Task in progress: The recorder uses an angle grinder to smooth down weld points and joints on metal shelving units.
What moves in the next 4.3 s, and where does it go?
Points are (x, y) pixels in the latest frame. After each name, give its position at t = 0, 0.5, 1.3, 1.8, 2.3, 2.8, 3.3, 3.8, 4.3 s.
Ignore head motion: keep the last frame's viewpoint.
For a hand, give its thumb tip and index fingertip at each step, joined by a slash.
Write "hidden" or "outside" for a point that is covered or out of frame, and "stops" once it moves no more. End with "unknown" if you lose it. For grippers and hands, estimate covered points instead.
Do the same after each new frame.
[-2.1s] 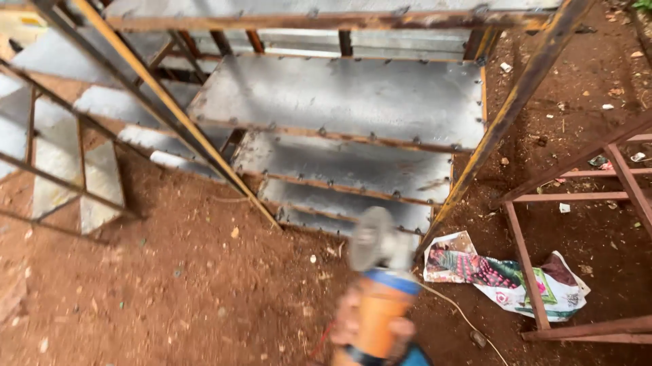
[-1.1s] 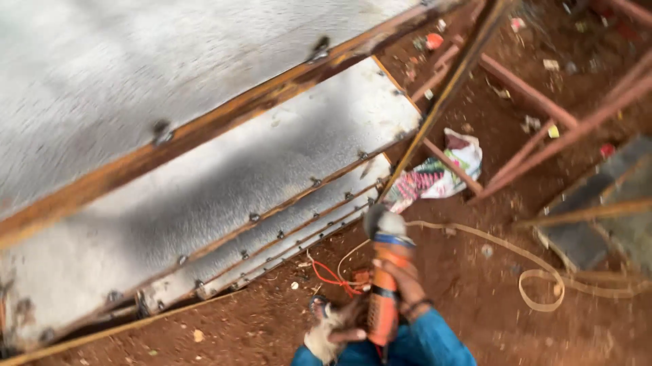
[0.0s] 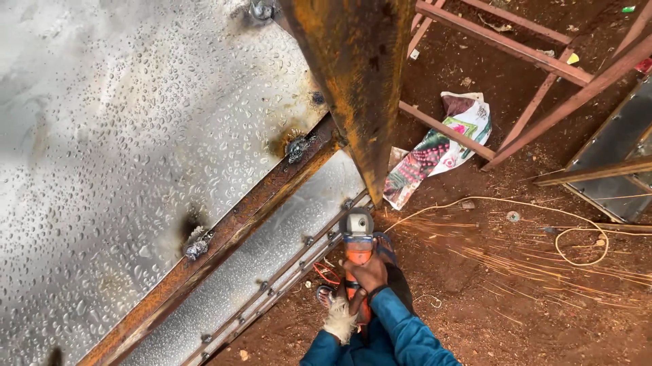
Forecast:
orange angle grinder: (358, 259) (356, 266) (348, 270) (344, 274) (345, 280) (349, 269) (331, 287) (329, 280) (324, 289)
left hand: (364, 291)/(354, 275) (362, 301)/(346, 279) (352, 300)/(352, 298) (346, 306)/(347, 290) (353, 323)/(348, 300) (347, 314)/(351, 290) (333, 308)/(334, 299) (328, 314)/(331, 298) (323, 312)/(330, 301)
right hand: (343, 262)/(355, 254) (342, 269)/(348, 261) (334, 272)/(342, 264) (329, 281)/(339, 270) (329, 286)/(337, 267) (334, 278)/(347, 271) (312, 296)/(320, 283) (318, 291)/(332, 276) (309, 298)/(316, 294)

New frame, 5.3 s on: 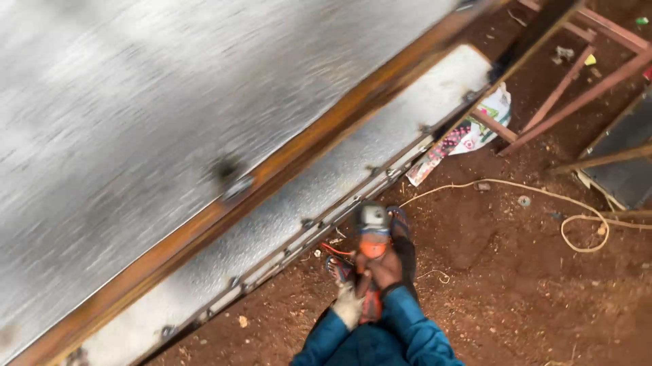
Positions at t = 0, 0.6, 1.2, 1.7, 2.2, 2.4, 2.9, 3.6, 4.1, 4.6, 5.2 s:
orange angle grinder: (372, 255) (337, 278) (336, 273) (331, 286) (332, 277) (344, 265) (338, 266) (339, 265) (339, 267) (320, 271) (294, 284)
left hand: (366, 274)/(363, 266) (354, 291)/(359, 284) (340, 301)/(337, 289) (337, 306)/(337, 295) (340, 303)/(344, 292) (350, 284)/(360, 279) (336, 281)/(355, 271) (343, 281)/(359, 272) (338, 279)/(359, 276) (321, 286)/(343, 286) (300, 295)/(321, 289)
right hand: (363, 263)/(359, 250) (321, 288)/(328, 283) (318, 283)/(326, 271) (317, 291)/(319, 284) (317, 291)/(316, 286) (324, 281)/(335, 275) (324, 281)/(339, 253) (326, 278)/(334, 254) (328, 280)/(338, 267) (307, 286)/(324, 272) (285, 302)/(296, 279)

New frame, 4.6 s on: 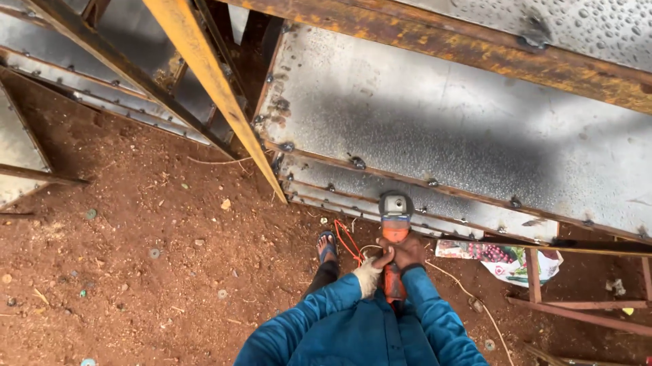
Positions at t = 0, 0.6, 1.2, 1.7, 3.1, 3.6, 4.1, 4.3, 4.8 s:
orange angle grinder: (395, 240) (361, 233) (363, 227) (357, 227) (319, 216) (321, 217) (318, 212) (314, 212) (293, 201)
left hand: (391, 251)/(400, 265) (363, 244)/(374, 254) (365, 236)/(377, 244) (359, 234)/(375, 241) (339, 224)/(333, 211) (341, 230)/(332, 216) (329, 219)/(337, 219) (334, 236)/(327, 213) (293, 209)/(313, 209)
right hand: (380, 242)/(394, 244) (349, 239)/(363, 230) (347, 234)/(363, 222) (346, 233)/(356, 221) (311, 227)/(314, 218) (308, 227)/(310, 218) (305, 226)/(307, 216) (301, 219)/(305, 212) (288, 214)/(299, 198)

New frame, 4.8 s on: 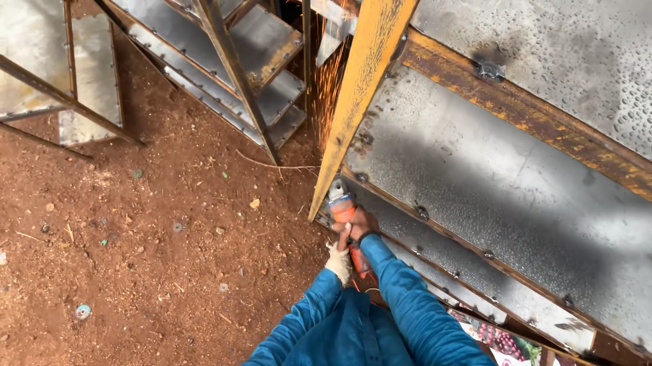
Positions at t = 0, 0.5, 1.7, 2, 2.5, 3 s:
orange angle grinder: (345, 220) (347, 216) (355, 202) (365, 203) (367, 203) (365, 192)
left hand: (345, 227)/(361, 233) (349, 221)/(363, 224) (352, 208)/(360, 205) (359, 200)/(366, 213) (361, 217)/(362, 195) (364, 195)/(376, 199)
right hand: (338, 231)/(350, 219) (337, 225)/(352, 210) (343, 210)/(348, 195) (352, 195)/(354, 192) (354, 195)/(357, 190) (342, 200)/(347, 197)

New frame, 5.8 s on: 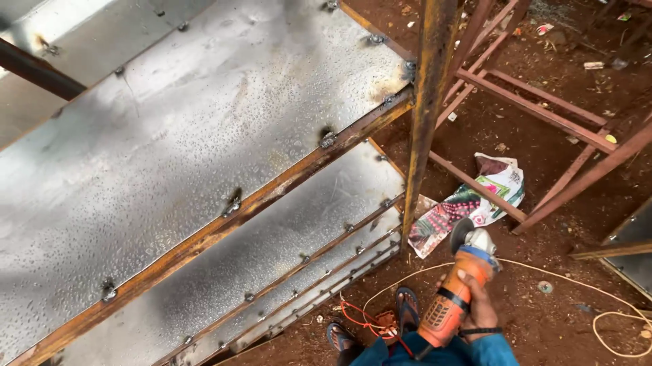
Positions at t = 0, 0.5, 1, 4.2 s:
orange angle grinder: (458, 287) (501, 273) (432, 276) (349, 262)
right hand: (460, 274)/(451, 272) (509, 261)/(496, 254) (430, 265)/(438, 257) (336, 244)/(358, 234)

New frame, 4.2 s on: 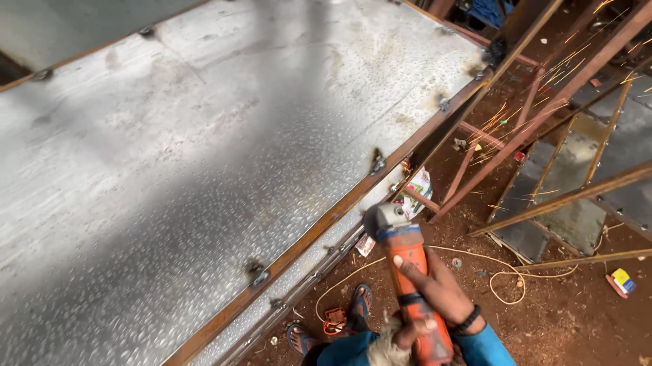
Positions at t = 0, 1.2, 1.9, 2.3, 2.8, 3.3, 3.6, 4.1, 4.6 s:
orange angle grinder: (410, 274) (400, 260) (383, 292) (383, 294) (387, 299) (378, 299) (377, 289) (372, 289) (385, 287)
right hand: (400, 259)/(403, 247) (385, 255)/(408, 236) (361, 299)/(381, 272) (367, 294)/(381, 261) (371, 296)/(377, 265) (364, 293)/(371, 261) (363, 286)/(374, 255) (353, 289)/(366, 253) (360, 290)/(378, 253)

